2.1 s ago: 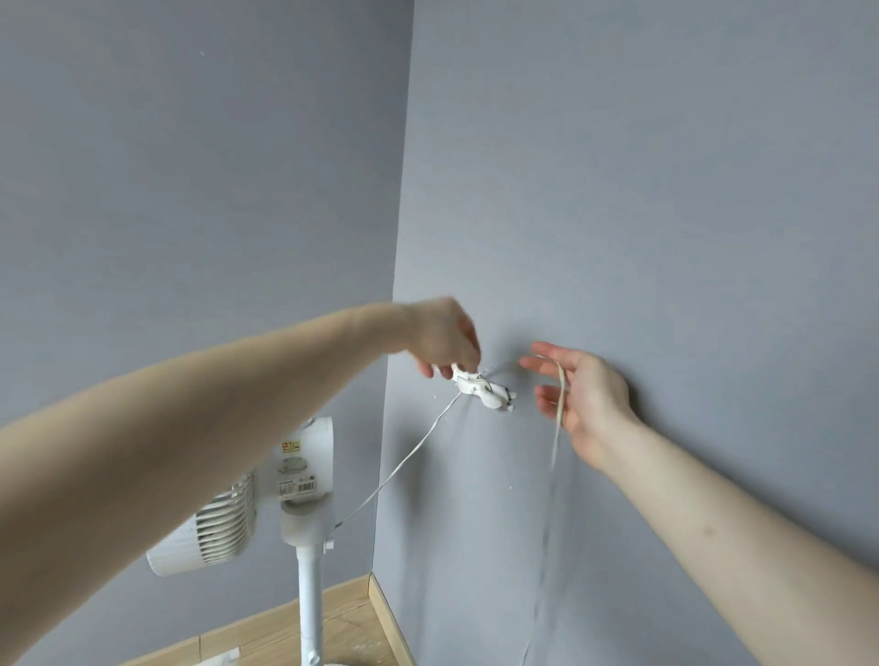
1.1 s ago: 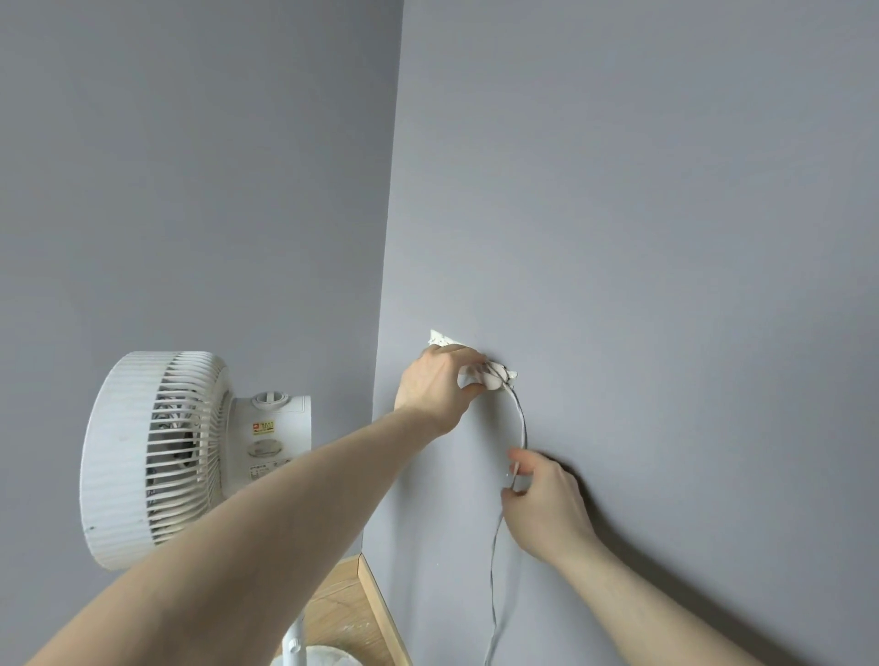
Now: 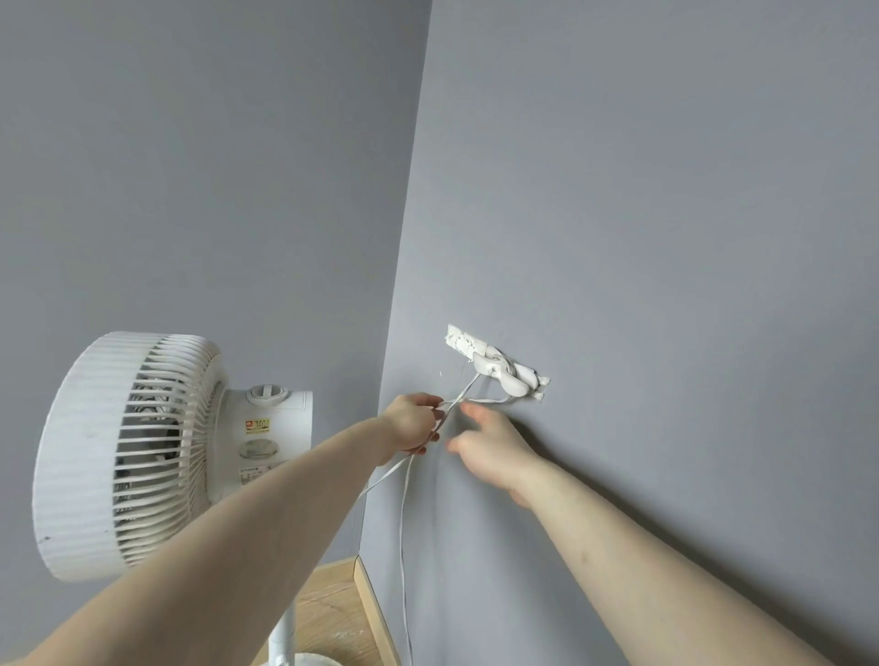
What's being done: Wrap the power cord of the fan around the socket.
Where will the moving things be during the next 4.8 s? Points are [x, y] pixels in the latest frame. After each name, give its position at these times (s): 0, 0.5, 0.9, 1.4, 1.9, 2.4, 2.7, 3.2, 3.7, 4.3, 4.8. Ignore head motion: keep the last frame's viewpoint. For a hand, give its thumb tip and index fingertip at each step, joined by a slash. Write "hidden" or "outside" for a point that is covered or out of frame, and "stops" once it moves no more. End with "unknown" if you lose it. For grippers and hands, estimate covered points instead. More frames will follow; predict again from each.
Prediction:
white fan power cord with plug: [453, 404] [468, 335] [486, 319] [476, 256] [534, 137] [689, 44] [573, 296] [634, 338] [595, 444] [525, 433] [445, 423]
left hand: [432, 416]/[445, 406] [446, 312]/[457, 301] [463, 277]/[460, 278] [451, 200]/[442, 190] outside outside [705, 221]/[651, 265] [474, 401]/[487, 334] [513, 381]/[518, 346] [429, 384]/[446, 349] [416, 438]/[437, 425]
right hand: [455, 444]/[457, 401] [512, 411]/[499, 365] [511, 410]/[493, 361] [523, 424]/[502, 366] [523, 425]/[505, 383] [578, 278]/[576, 254] [678, 257]/[640, 211] [718, 378]/[687, 332] [624, 540]/[594, 480] [491, 491]/[494, 469] [457, 431]/[445, 422]

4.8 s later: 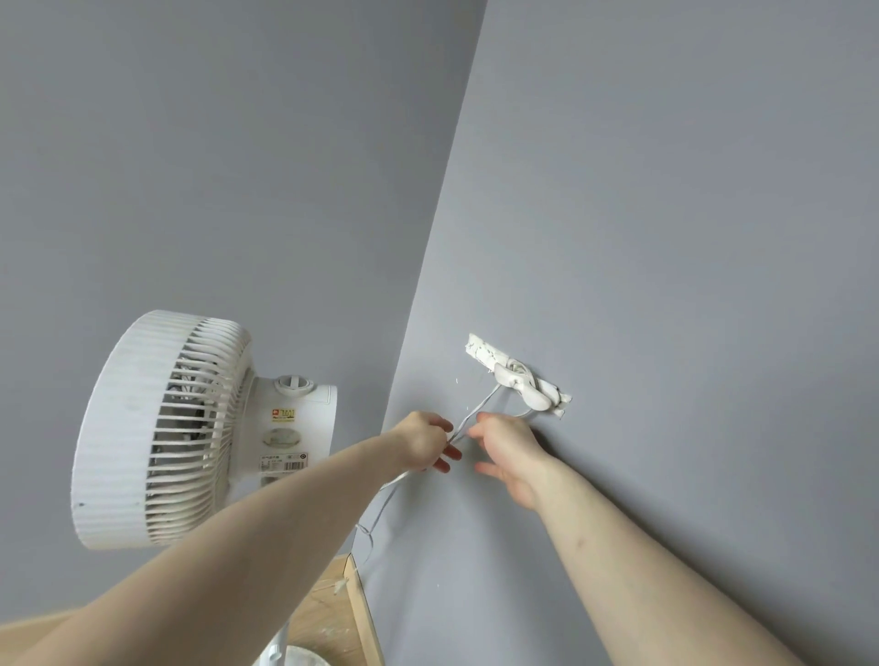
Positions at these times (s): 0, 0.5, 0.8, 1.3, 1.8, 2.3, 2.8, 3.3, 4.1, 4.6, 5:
white fan power cord with plug: [461, 428] [472, 375] [483, 347] [499, 331] [497, 316] [488, 280] [518, 264] [583, 220] [613, 392] [599, 442] [550, 449]
left hand: [431, 440]/[451, 430] [442, 383]/[457, 362] [464, 330]/[465, 323] [473, 294]/[481, 292] [479, 284]/[465, 278] [440, 225]/[432, 225] [510, 202]/[507, 202] [594, 128]/[572, 141] [501, 395]/[524, 353] [524, 380]/[537, 362] [512, 380]/[536, 373]
right hand: [474, 437]/[462, 427] [519, 425]/[492, 396] [532, 429]/[523, 373] [546, 426]/[519, 389] [544, 432]/[525, 379] [552, 434]/[524, 382] [547, 435]/[523, 378] [546, 405]/[526, 381] [641, 425]/[605, 413] [625, 520]/[592, 465] [528, 513]/[531, 471]

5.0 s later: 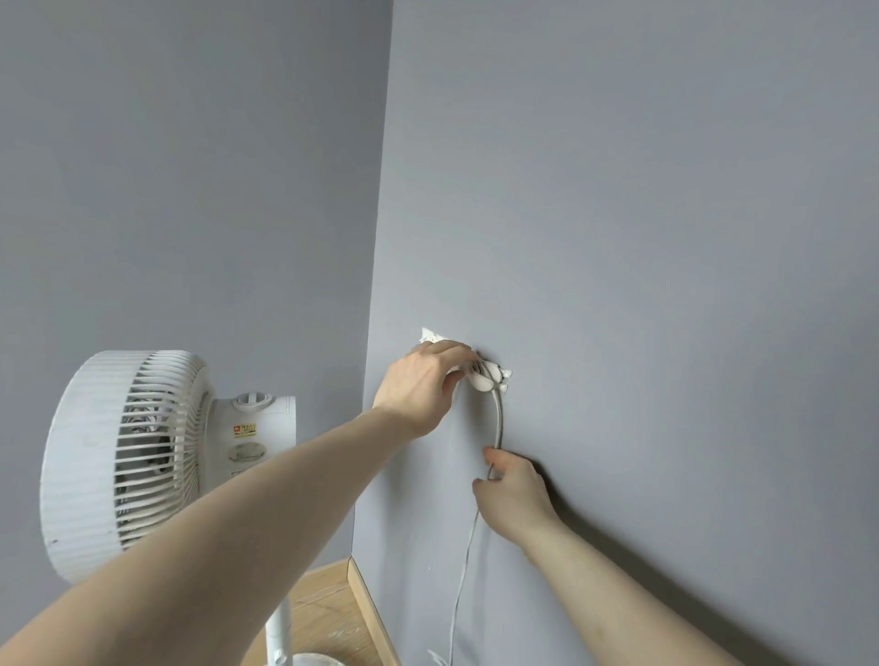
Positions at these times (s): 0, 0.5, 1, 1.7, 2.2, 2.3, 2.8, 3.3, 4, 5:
white fan power cord with plug: [499, 423] [479, 405] [424, 402] [434, 337] [443, 327] [446, 337] [452, 317] [471, 258] [508, 334] [493, 430]
left hand: [455, 366]/[477, 357] [407, 414]/[422, 421] [400, 412]/[417, 399] [408, 308]/[413, 304] [430, 301]/[428, 299] [426, 315]/[418, 307] [442, 288]/[431, 290] [458, 197]/[448, 202] [454, 392]/[469, 393] [438, 403]/[485, 358]
right hand: [484, 483]/[487, 445] [448, 443]/[449, 420] [426, 429]/[425, 395] [486, 413]/[468, 366] [495, 408]/[467, 366] [494, 406]/[466, 364] [496, 407]/[469, 363] [495, 410]/[469, 365] [552, 335]/[520, 337] [502, 473]/[488, 466]

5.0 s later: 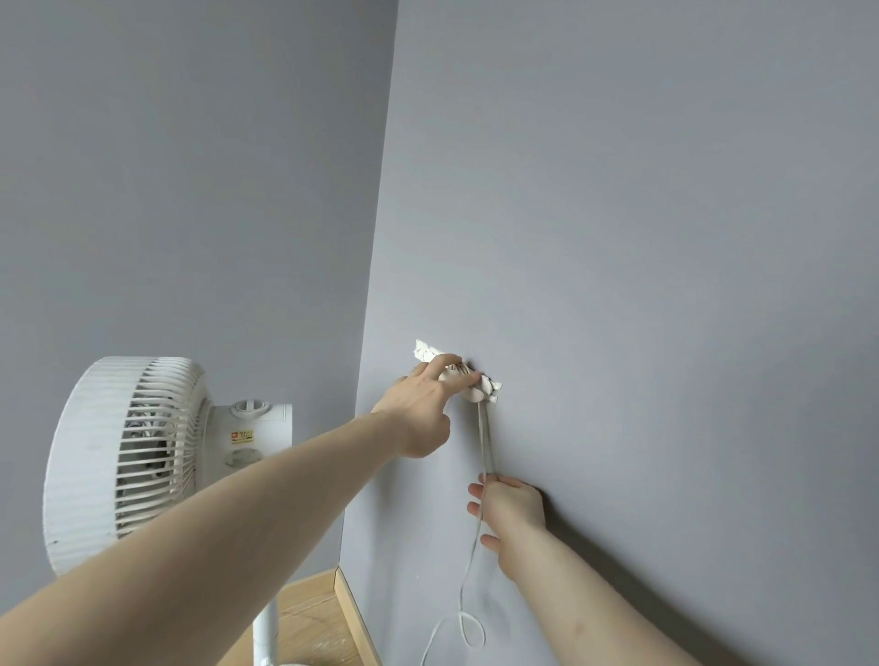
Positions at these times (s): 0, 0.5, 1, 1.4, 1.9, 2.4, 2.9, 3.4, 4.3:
white fan power cord with plug: [483, 439] [462, 411] [429, 403] [427, 365] [445, 334] [448, 346] [506, 386] [491, 430] [470, 435]
left hand: [431, 413]/[476, 370] [408, 392]/[442, 352] [404, 433]/[423, 414] [404, 379]/[418, 349] [417, 314]/[440, 291] [469, 318]/[445, 313] [462, 346]/[464, 353] [445, 389]/[467, 359] [416, 406]/[439, 357]
right hand: [491, 481]/[477, 475] [448, 429]/[441, 422] [441, 412]/[431, 402] [458, 407]/[443, 390] [466, 412]/[452, 368] [476, 407]/[460, 373] [521, 413]/[496, 412] [501, 473]/[482, 477] [459, 496]/[442, 477]

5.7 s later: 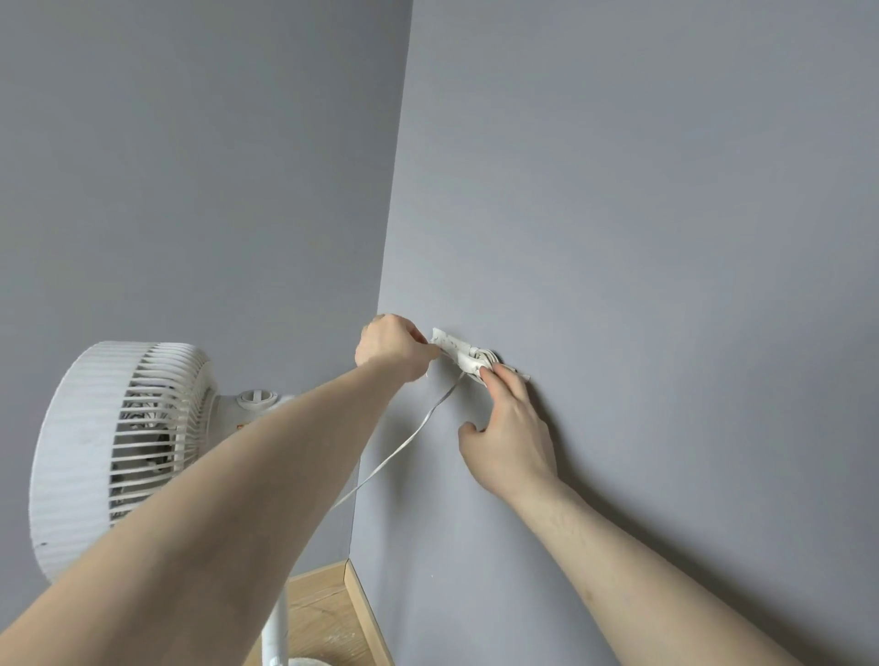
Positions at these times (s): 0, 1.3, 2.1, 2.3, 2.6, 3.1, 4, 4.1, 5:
white fan power cord with plug: [459, 376] [461, 310] [476, 322] [454, 321] [501, 318] [544, 367] [531, 425] [531, 423] [502, 411]
left hand: [436, 347]/[425, 350] [458, 260]/[448, 269] [481, 271]/[496, 283] [445, 284]/[442, 284] [525, 258]/[532, 281] [483, 335]/[491, 342] [458, 393]/[497, 361] [453, 400]/[501, 362] [423, 395]/[448, 345]
right hand: [473, 420]/[481, 362] [498, 415]/[485, 361] [510, 415]/[482, 368] [512, 417]/[479, 368] [510, 414]/[482, 363] [556, 411]/[530, 412] [541, 478]/[525, 468] [532, 485]/[513, 472] [490, 441]/[475, 445]

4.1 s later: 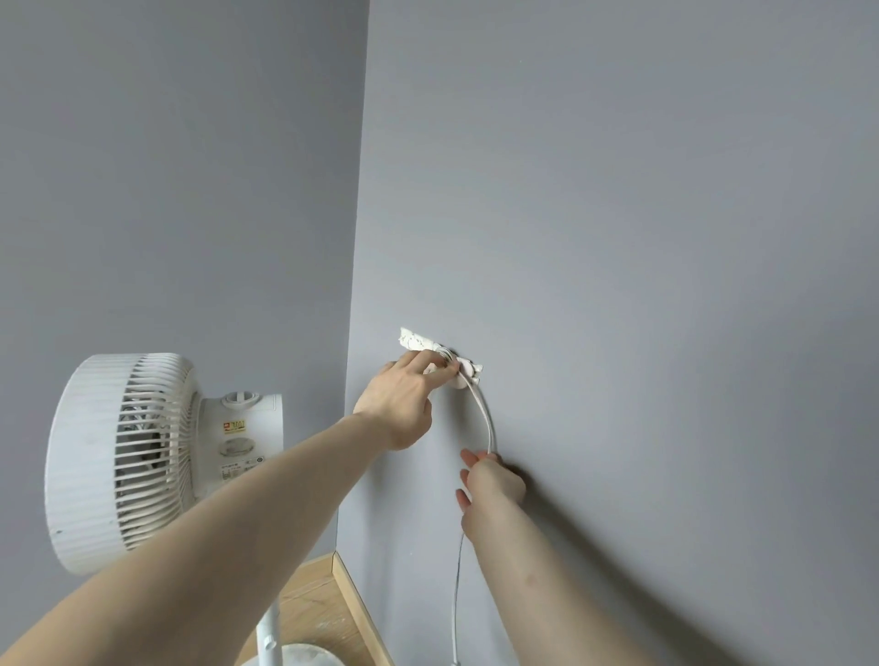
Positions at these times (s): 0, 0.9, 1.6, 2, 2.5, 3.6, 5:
white fan power cord with plug: [485, 409] [461, 401] [438, 393] [428, 382] [428, 342] [438, 377] [475, 387]
left hand: [417, 392]/[457, 357] [390, 390]/[411, 345] [392, 424]/[418, 421] [401, 404]/[414, 384] [401, 336]/[418, 316] [433, 343]/[435, 338] [399, 411]/[443, 351]
right hand: [487, 462]/[471, 452] [451, 427]/[438, 431] [423, 416]/[419, 405] [442, 422]/[440, 392] [458, 400]/[452, 357] [462, 395]/[443, 364] [491, 443]/[478, 398]

